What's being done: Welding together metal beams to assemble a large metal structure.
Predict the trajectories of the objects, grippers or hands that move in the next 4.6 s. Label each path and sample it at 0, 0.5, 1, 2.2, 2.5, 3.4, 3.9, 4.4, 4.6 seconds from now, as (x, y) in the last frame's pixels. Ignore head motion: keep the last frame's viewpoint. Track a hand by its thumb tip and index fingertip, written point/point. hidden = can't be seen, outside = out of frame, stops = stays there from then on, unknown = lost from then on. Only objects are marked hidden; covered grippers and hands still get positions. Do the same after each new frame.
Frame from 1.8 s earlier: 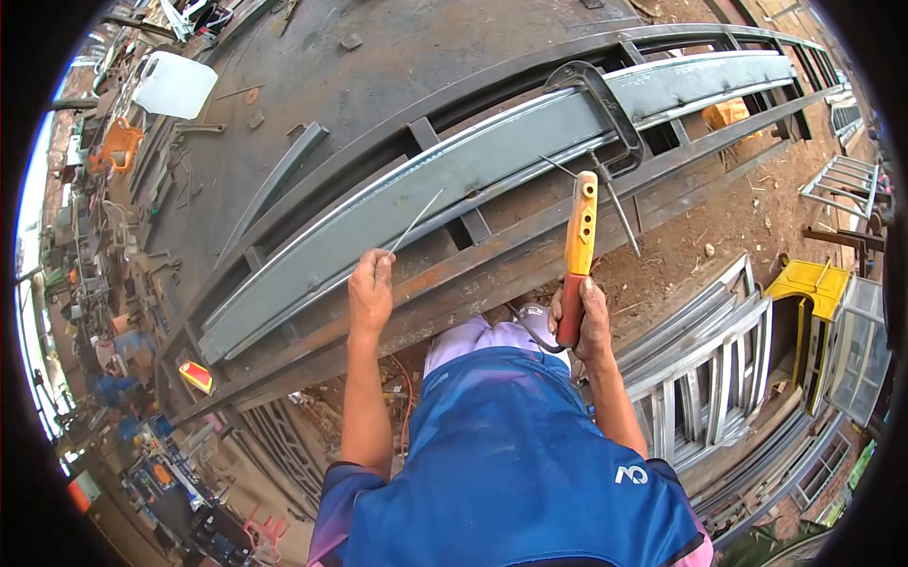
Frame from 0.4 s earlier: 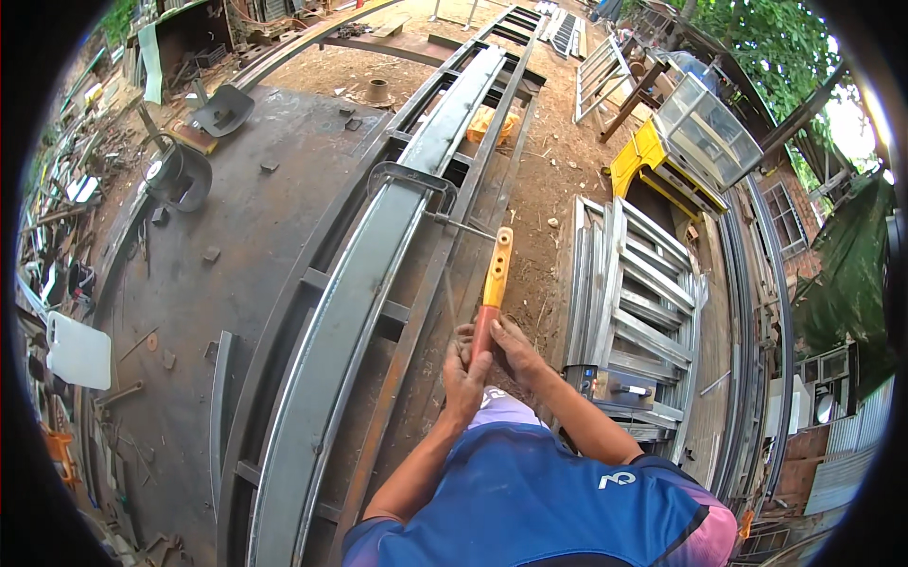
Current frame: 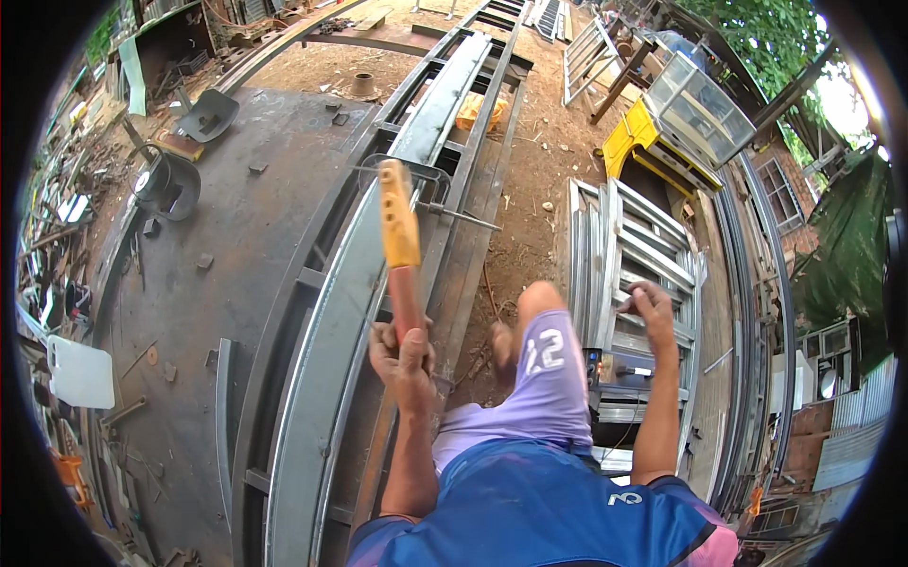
yellow and red electrode holder: (403, 255) (341, 286) (342, 269) (375, 223) (383, 223) (383, 226) (382, 231) stops
thin grey welding rod: (392, 309) (301, 326) (297, 298) (330, 252) (338, 253) stops
left hand: (416, 330)/(396, 346) (367, 355)/(358, 365) (361, 323)/(343, 344) (389, 266)/(369, 288) (396, 267)/(376, 289) (398, 269)/(380, 291) (395, 277)/(379, 297) stops
right hand: (631, 291)/(624, 290) (520, 293)/(518, 289) (470, 310)/(464, 304) (476, 311)/(466, 293) (476, 300)/(468, 287) (480, 304)/(471, 291) (483, 316)/(479, 306) (483, 306)/(478, 291) (484, 303)/(481, 294)

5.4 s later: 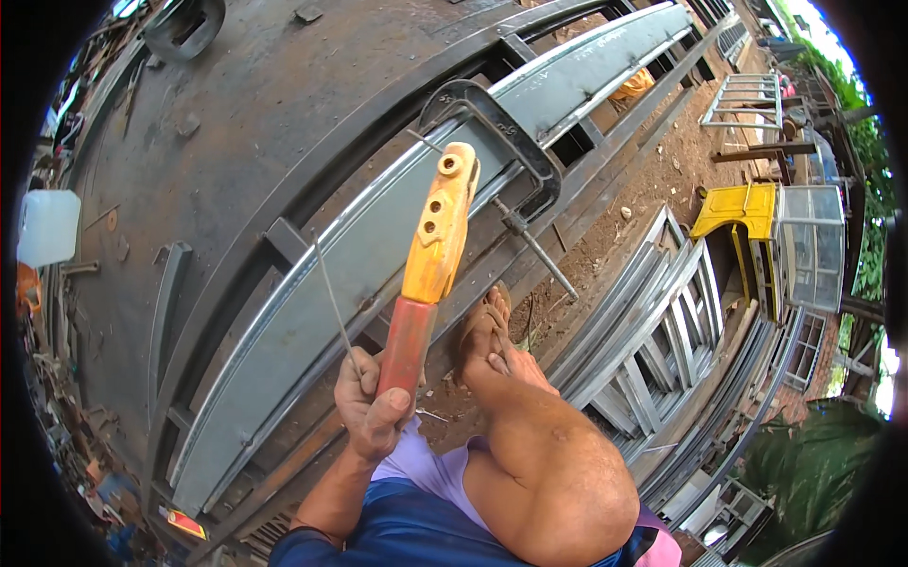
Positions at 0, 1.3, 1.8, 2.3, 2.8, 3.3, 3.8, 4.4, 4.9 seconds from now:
yellow and red electrode holder: (426, 269) (452, 337) (469, 314) (487, 308) (490, 321) (465, 306) (466, 294) (470, 289) (561, 240)
thin grey welding rod: (333, 298) hidden (436, 292) (457, 284) (422, 340) (385, 331) (386, 313) (390, 309) hidden
left hand: (401, 393)/(370, 379) (460, 413)/(436, 392) (466, 413)/(435, 394) (468, 401)/(445, 383) (459, 421)/(428, 409) (436, 411)/(404, 395) (431, 397)/(402, 380) (430, 389)/(402, 374) (551, 368)/(520, 341)
right hand: (504, 397)/(507, 374) outside/(322, 551) (391, 520)/(391, 493) (400, 507)/(391, 487) (469, 457)/(436, 408) (496, 333)/(502, 299) (528, 371)/(533, 359) (530, 398)/(531, 367) (575, 302)/(522, 295)

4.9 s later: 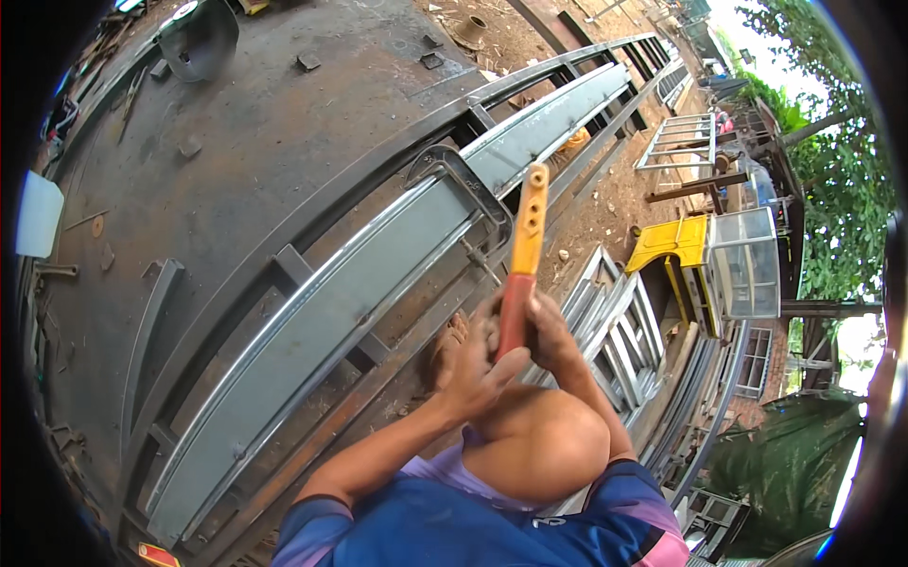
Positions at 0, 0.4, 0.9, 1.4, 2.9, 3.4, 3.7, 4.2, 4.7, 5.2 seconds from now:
yellow and red electrode holder: (524, 262) (593, 199) (487, 199) (463, 204) (438, 230) (456, 209) (458, 215) (443, 224) (446, 219) (457, 217)
left hand: (522, 352)/(497, 337) (398, 302)/(397, 312) (355, 248)/(354, 247) (361, 238)/(371, 227) (365, 237)/(367, 234) (362, 233)/(373, 226) (358, 233)/(371, 225) (360, 243)/(370, 225) (358, 240)/(363, 224) (362, 240)/(371, 228)
right hand: (536, 301)/(496, 303) (600, 237)/(580, 221) (514, 246)/(520, 200) (489, 233)/(492, 202) (469, 258)/(460, 226) (484, 238)/(485, 210) (485, 246)/(486, 220) (478, 255)/(471, 227) (478, 248)/(473, 219) (486, 245)/(483, 219)

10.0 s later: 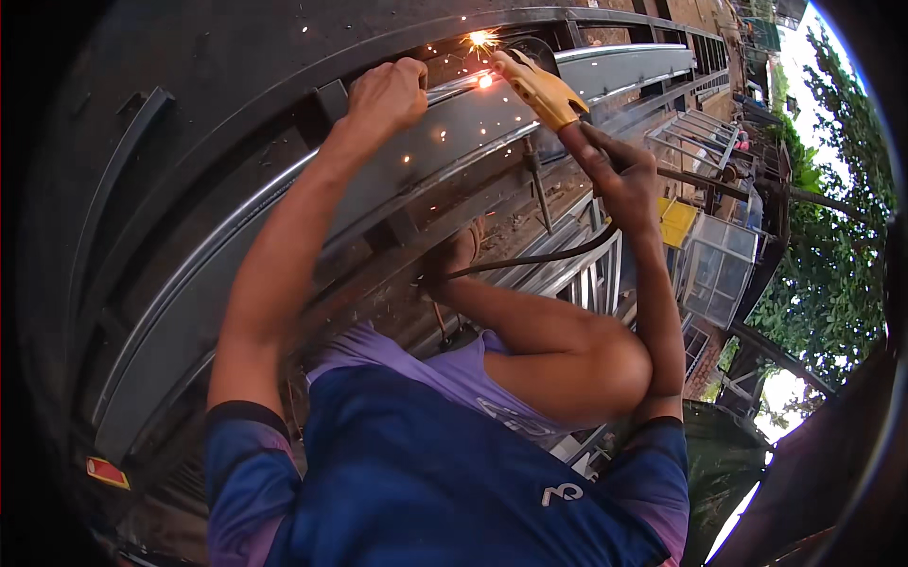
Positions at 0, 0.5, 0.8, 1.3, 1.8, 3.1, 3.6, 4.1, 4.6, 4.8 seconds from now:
yellow and red electrode holder: (558, 115) (553, 120) (550, 122) (555, 117) (546, 123) (748, 337) (737, 320) (730, 276) (694, 215) (653, 146)
thin grey welding rod: (448, 86) (448, 87) (449, 87) (450, 87) hidden (462, 56) (448, 54) (405, 171) (350, 187) (373, 197)
left hand: (414, 88)/(414, 87) (409, 92)/(408, 92) (403, 97)/(408, 84) (414, 92)/(413, 93) (415, 95)/(412, 86) (459, 32)/(436, 33) (431, 27)/(409, 29) (364, 181)/(364, 213) (315, 200)/(323, 237) (334, 204)/(343, 236)
right hand: (584, 146)/(587, 126) (580, 148)/(580, 129) (571, 150)/(573, 131) (580, 148)/(582, 129) (570, 152)/(571, 133) (758, 351)/(753, 292) (740, 321)/(734, 280) (724, 259)/(744, 250) (674, 217)/(718, 190) (648, 169)/(688, 143)

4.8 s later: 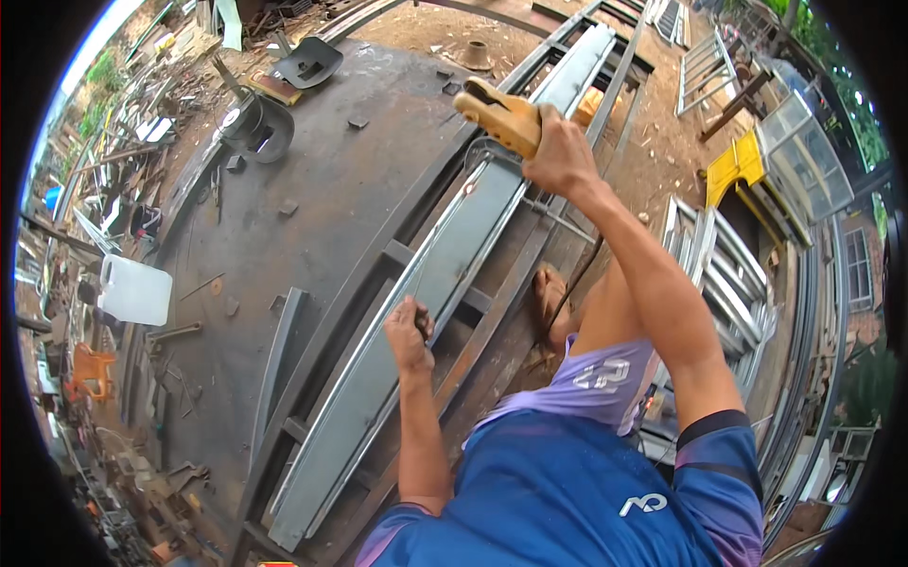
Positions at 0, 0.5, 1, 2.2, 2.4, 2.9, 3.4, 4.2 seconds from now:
yellow and red electrode holder: (528, 139) (637, 196) (641, 399) (648, 408) (659, 378) (659, 374) (658, 395) (658, 396)
thin grey welding rod: (426, 283) (479, 276) (576, 307) (604, 235) (611, 216) (579, 298) (548, 358) (552, 367)
thin grey welding rod: hidden hidden hidden (645, 278) (657, 284) (649, 334) (628, 371) (621, 377)
left hand: (406, 296)/(421, 312) (467, 301)/(477, 306) (569, 334)/(559, 338) (627, 257)/(626, 265) (628, 257)/(616, 273) (609, 322)/(592, 352) (581, 366)/(568, 393) (601, 393)/(573, 410)
right hand: (537, 152)/(545, 112) (613, 211)/(609, 175) (626, 410)/(625, 386) (641, 416)/(638, 399) (651, 392)/(651, 367) (643, 396)/(652, 356) (642, 410)/(659, 378) (638, 405)/(655, 376)

